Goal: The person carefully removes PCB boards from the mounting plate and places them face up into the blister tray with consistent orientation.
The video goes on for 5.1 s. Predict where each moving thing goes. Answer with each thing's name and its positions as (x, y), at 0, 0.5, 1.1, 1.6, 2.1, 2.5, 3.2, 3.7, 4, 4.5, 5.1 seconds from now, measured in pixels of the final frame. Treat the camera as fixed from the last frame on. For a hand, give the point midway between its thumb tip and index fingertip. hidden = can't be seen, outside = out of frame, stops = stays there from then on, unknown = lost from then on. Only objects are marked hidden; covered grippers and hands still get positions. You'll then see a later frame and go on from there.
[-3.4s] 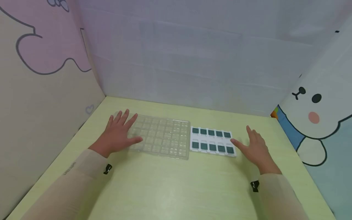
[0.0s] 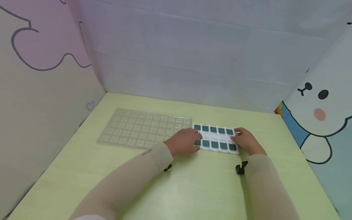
left hand: (200, 144) (199, 142) (199, 145) (198, 144) (198, 144) (198, 143) (199, 141) (199, 141) (199, 141) (198, 141) (194, 139)

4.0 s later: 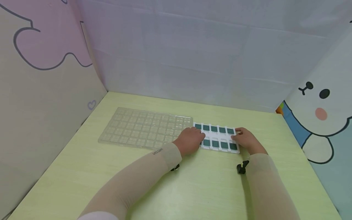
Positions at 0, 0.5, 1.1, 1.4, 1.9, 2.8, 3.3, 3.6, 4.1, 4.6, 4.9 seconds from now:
small green square PCB board: hidden hidden (196, 139) (194, 138) (191, 139) (188, 144) (187, 147) stops
left hand: (200, 141) (198, 140) (195, 138) (193, 138) (190, 140) (185, 144) (185, 147) (186, 147) (185, 149) stops

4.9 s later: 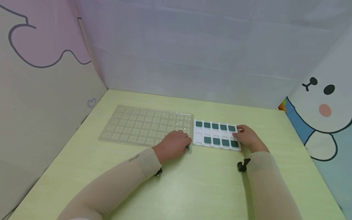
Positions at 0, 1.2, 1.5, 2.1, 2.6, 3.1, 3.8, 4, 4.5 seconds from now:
left hand: (186, 148) (193, 140) (196, 135) (204, 135) (207, 137) (209, 140) stops

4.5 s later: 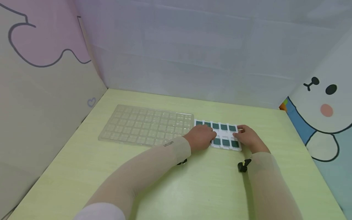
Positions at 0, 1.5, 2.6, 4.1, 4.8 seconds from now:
small green square PCB board: (211, 142) (210, 142) (204, 143) (187, 144) (180, 143)
left hand: (210, 140) (209, 140) (202, 143) (185, 145) (178, 143)

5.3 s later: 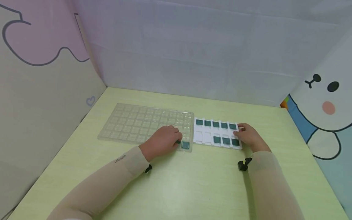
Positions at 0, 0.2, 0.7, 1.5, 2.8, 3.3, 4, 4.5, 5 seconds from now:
left hand: (176, 143) (176, 143) (176, 144) (176, 145) (177, 144) (180, 144) (188, 143) (195, 142) (203, 141)

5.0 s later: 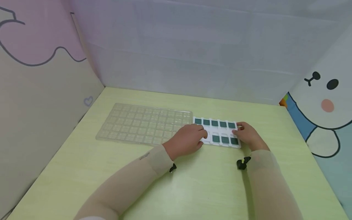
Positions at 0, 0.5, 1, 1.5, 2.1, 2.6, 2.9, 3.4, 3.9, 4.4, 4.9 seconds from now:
left hand: (202, 141) (212, 143) (216, 142) (219, 140) (219, 141) (217, 140) (217, 141) stops

